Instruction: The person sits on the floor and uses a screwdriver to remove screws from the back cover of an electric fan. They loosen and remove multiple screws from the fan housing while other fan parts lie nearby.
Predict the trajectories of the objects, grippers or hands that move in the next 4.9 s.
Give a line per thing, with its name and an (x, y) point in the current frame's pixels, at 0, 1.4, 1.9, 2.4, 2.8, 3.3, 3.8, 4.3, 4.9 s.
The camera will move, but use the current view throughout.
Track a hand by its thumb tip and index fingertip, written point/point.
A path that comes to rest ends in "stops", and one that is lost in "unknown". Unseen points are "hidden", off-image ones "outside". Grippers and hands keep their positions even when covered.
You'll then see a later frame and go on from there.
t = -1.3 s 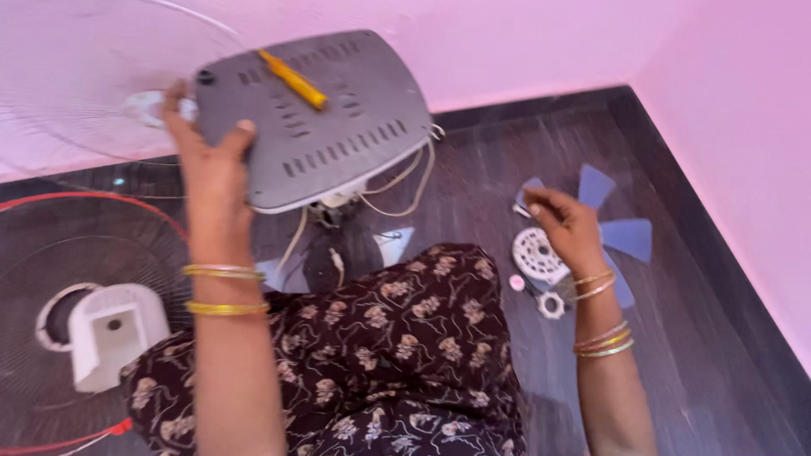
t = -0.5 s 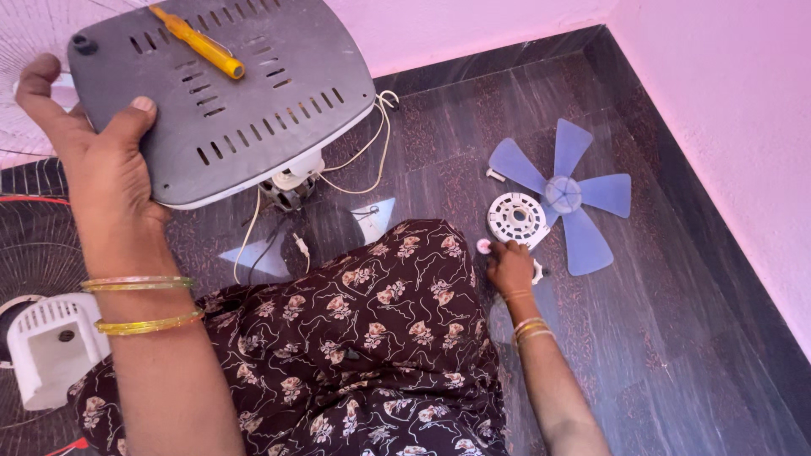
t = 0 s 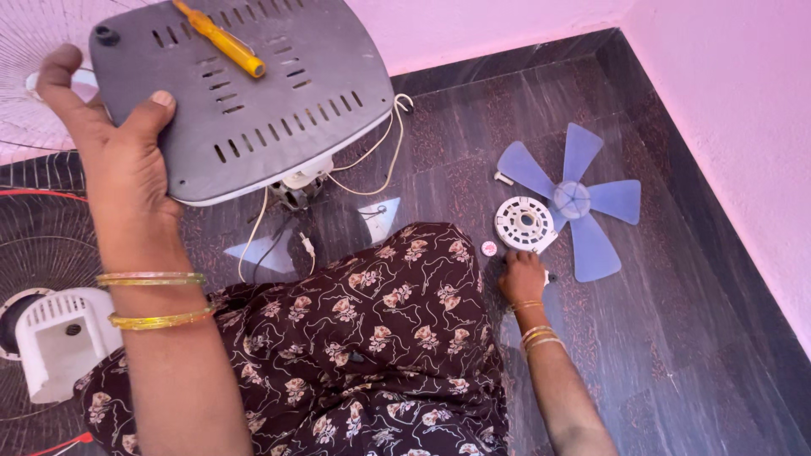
fan body with gray slotted base: (243, 91) (271, 88) (288, 101) (283, 106) (289, 108) stops
small black rubber foot: hidden (467, 187) (436, 155) (386, 105) (343, 64) (341, 72) (341, 76) hidden hidden
left hand: (167, 112)/(72, 57) (184, 97)/(97, 41) (212, 106)/(139, 54) (216, 110)/(149, 61) (218, 112)/(154, 65) stops
right hand: (508, 271)/(508, 257) (473, 193)/(466, 178) (441, 148)/(433, 140) (321, 77)/(302, 72) (349, 73)/(327, 57) (342, 84)/(328, 59) (345, 89)/(328, 74) (342, 82)/(329, 67) (340, 77)/(327, 49)

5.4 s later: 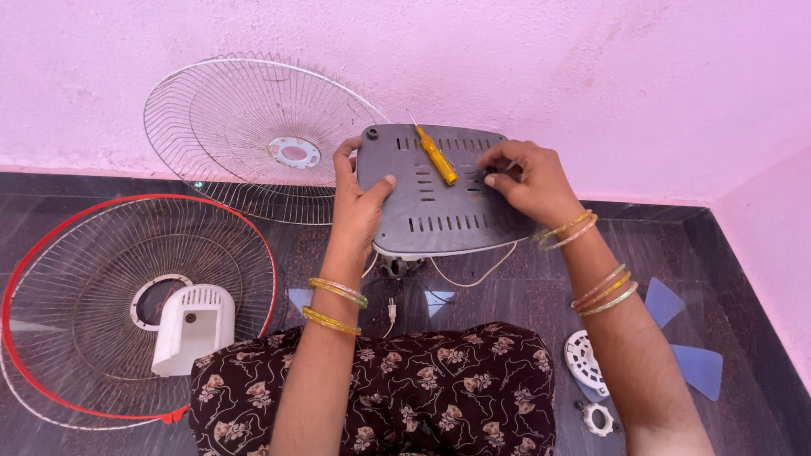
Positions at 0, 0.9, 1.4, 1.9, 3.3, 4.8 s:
small black rubber foot: (488, 171) (508, 142) (495, 137) stops
right hand: (489, 181)/(483, 164) (512, 146)/(513, 133) (500, 139)/(496, 129) (503, 142)/(501, 135) (525, 151)/(517, 149) (499, 137)/(498, 129)

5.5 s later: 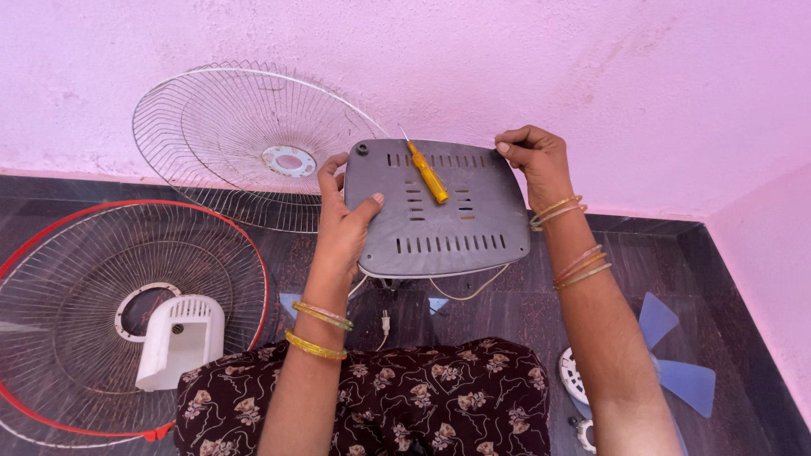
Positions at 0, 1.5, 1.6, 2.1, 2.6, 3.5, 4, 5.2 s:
yellow screwdriver: (426, 171) (426, 171) (426, 171) (426, 171) (426, 171) (546, 108) (530, 110) (527, 110)
right hand: (498, 147)/(499, 140) (507, 149)/(504, 142) (505, 149)/(502, 143) (499, 149)/(496, 145) (466, 192)/(425, 179) (549, 106)/(576, 53) (529, 111)/(539, 72) (527, 111)/(535, 71)

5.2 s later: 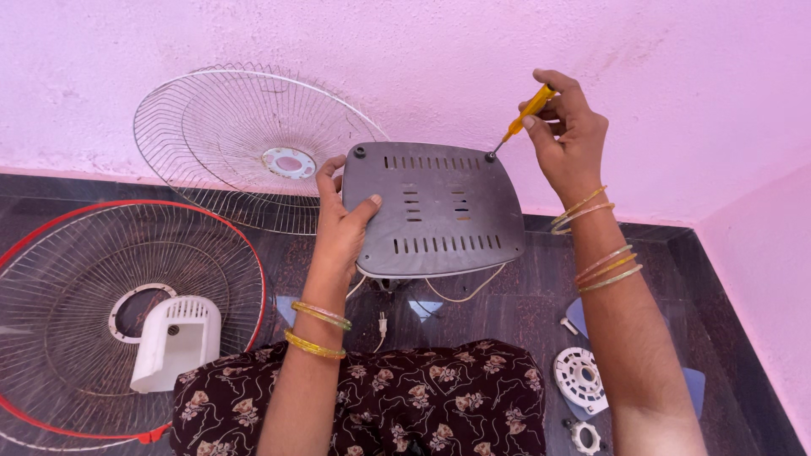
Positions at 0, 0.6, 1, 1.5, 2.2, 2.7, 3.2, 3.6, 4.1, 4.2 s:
right hand: (527, 115)/(536, 75) (517, 113)/(537, 89) (512, 114)/(517, 104) (534, 113)/(537, 103) (519, 90)/(522, 89) (524, 98)/(532, 96) (515, 96)/(523, 87) (521, 102)/(525, 96) (501, 103)/(536, 113) (497, 102)/(533, 113)

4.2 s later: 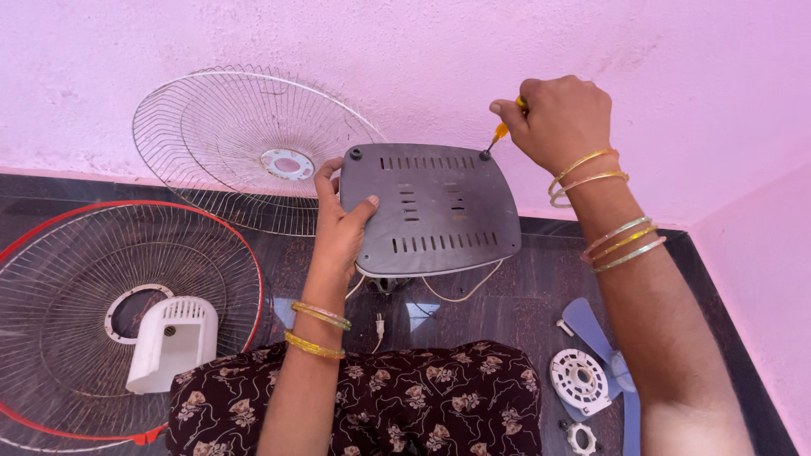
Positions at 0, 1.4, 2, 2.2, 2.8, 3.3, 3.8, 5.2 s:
right hand: (494, 104)/(530, 115) (520, 97)/(528, 95) (509, 109)/(538, 120) (511, 100)/(522, 97) (520, 104)/(529, 103) (513, 97)/(531, 103) (527, 108)/(534, 98) (518, 104)/(540, 114)

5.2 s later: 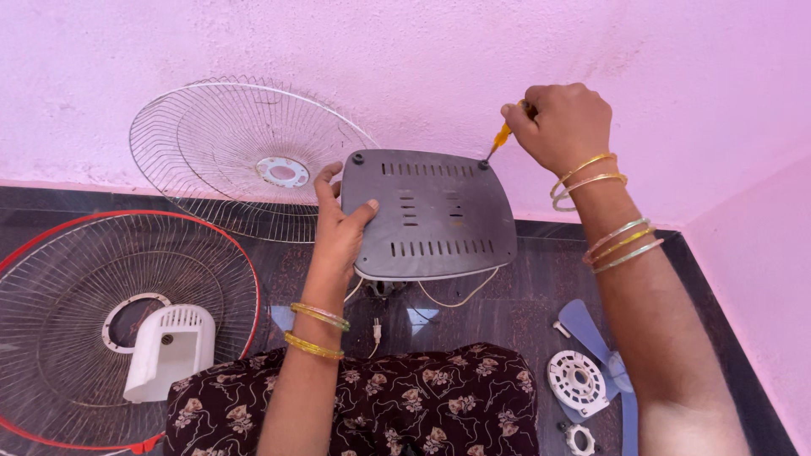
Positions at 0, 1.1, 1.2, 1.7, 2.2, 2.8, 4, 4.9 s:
yellow screwdriver: (509, 127) (513, 129) (514, 131) (518, 133) (513, 129) (519, 109) (435, 185) (520, 128)
left hand: (374, 204)/(340, 163) (374, 205)/(339, 163) (378, 208)/(343, 166) (380, 207)/(344, 163) (375, 206)/(338, 164) (367, 203)/(330, 163) (455, 220)/(420, 118) (448, 241)/(423, 131)
right hand: (508, 108)/(529, 117) (512, 115)/(526, 115) (506, 112)/(531, 117) (521, 115)/(523, 113) (503, 114)/(529, 119) (529, 85)/(533, 103) (457, 191)/(445, 177) (527, 121)/(529, 112)

